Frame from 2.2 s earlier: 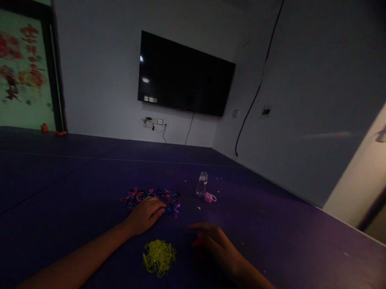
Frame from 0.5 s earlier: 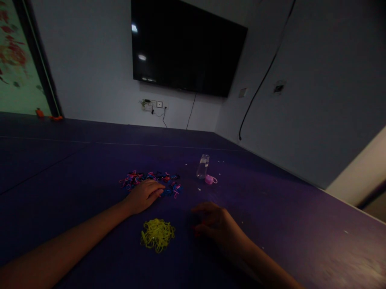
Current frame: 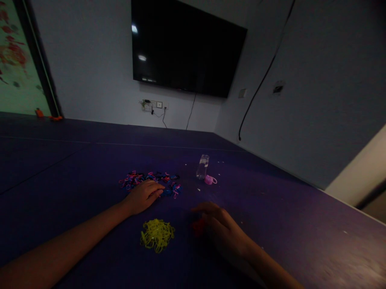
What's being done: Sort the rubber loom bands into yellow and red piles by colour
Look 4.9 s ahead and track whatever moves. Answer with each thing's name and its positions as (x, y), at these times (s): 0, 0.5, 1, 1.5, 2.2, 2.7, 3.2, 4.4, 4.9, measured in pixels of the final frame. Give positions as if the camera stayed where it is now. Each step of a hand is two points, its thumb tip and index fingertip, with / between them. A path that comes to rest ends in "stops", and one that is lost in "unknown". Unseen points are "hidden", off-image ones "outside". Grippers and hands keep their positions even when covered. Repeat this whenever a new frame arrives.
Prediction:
right hand: (204, 215)/(194, 216) (203, 221)/(198, 232) (199, 223)/(196, 231) (197, 227)/(196, 231) (195, 232)/(199, 231) (196, 225)/(195, 226) (199, 225)/(196, 227) (201, 215)/(188, 215) (201, 209)/(198, 211)

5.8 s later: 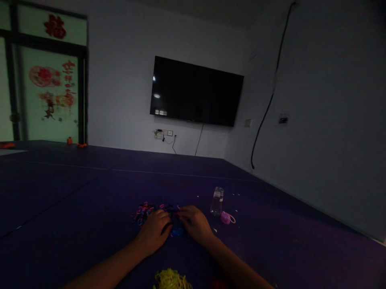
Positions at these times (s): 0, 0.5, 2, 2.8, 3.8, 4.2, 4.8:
left hand: (169, 227)/(172, 230) (170, 231)/(172, 230) (169, 218)/(171, 223) (169, 221)/(170, 227) (170, 229)/(178, 225) (170, 228)/(177, 223) (169, 226)/(174, 224)
right hand: (180, 218)/(175, 218) (179, 219)/(176, 223) (176, 222)/(172, 219) (178, 219)/(172, 216) (179, 218)/(174, 221) (178, 219)/(173, 219) (175, 226)/(170, 226)

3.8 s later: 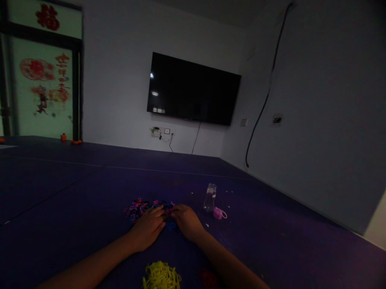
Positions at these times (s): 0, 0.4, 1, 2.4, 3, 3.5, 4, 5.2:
left hand: (164, 224)/(171, 220) (163, 223)/(170, 218) (162, 221)/(168, 219) (155, 218)/(162, 218) (157, 210)/(161, 210) (157, 212)/(162, 209) (161, 215)/(166, 213) (153, 219)/(164, 216)
right hand: (172, 213)/(168, 216) (171, 214)/(167, 215) (168, 221)/(164, 221) (175, 217)/(167, 217) (171, 221)/(164, 224) (172, 220)/(167, 224) (166, 220)/(162, 219) (171, 212)/(170, 213)

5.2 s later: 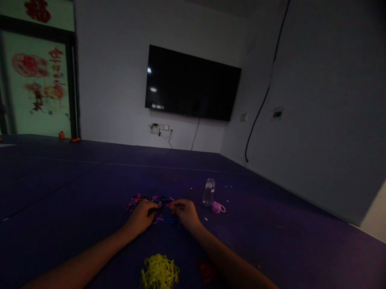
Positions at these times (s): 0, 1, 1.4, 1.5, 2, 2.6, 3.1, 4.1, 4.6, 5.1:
small bunch of red loom bands: (172, 206) (171, 207) (170, 208) (170, 208) (165, 210) (168, 210) (172, 205) (172, 207) (171, 204) (166, 214)
left hand: (152, 214)/(163, 211) (153, 213)/(158, 217) (152, 214)/(161, 216) (153, 214)/(162, 216) (153, 216)/(166, 217) (156, 218)/(169, 220) (156, 215)/(169, 216) (157, 210)/(163, 211) (162, 215)/(167, 217) (164, 216)/(166, 220)
right hand: (169, 207)/(168, 208) (169, 206)/(168, 208) (171, 211)/(166, 210) (170, 213)/(165, 212) (167, 216)/(163, 213) (171, 214)/(164, 214) (176, 208)/(168, 208) (174, 213)/(167, 210) (169, 208)/(169, 203) (165, 218)/(162, 213)

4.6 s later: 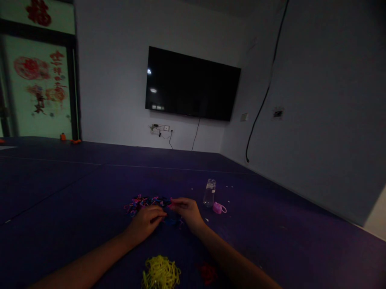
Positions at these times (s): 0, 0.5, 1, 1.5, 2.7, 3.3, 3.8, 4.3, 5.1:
small bunch of red loom bands: (172, 205) (167, 215) (164, 215) (165, 216) (168, 217) (170, 215) (191, 238) (206, 260) hidden
left hand: (162, 216)/(168, 217) (164, 217)/(167, 221) (163, 216)/(165, 215) (165, 217)/(170, 215) (167, 220)/(169, 221) (167, 218)/(171, 217) (169, 226)/(172, 219) (166, 215)/(168, 220) (166, 213)/(164, 223)
right hand: (170, 209)/(169, 204) (166, 219)/(163, 214) (164, 221)/(162, 217) (165, 220)/(163, 214) (166, 220)/(163, 219) (168, 217)/(167, 218) (191, 241)/(190, 242) (205, 254)/(200, 256) (194, 247)/(187, 245)

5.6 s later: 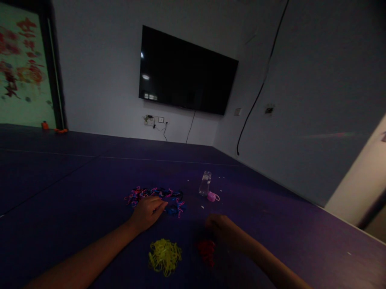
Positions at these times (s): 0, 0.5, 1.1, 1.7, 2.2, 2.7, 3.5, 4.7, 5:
pile of mixed-colour loom bands: (157, 198) (161, 201) (157, 201) (167, 204) (166, 203) (168, 201) stops
left hand: (167, 204)/(163, 213) (146, 188)/(148, 197) (148, 194)/(146, 190) (162, 189)/(164, 192) (159, 207)/(157, 219) (162, 207)/(156, 212) (153, 204)/(159, 206) (159, 207)/(165, 204) (158, 207)/(163, 205)
right hand: (210, 228)/(208, 235) (182, 201)/(179, 205) (165, 207)/(160, 203) (173, 192)/(168, 191) (163, 211)/(160, 209) (172, 197)/(175, 207) (172, 201)/(167, 203) stops

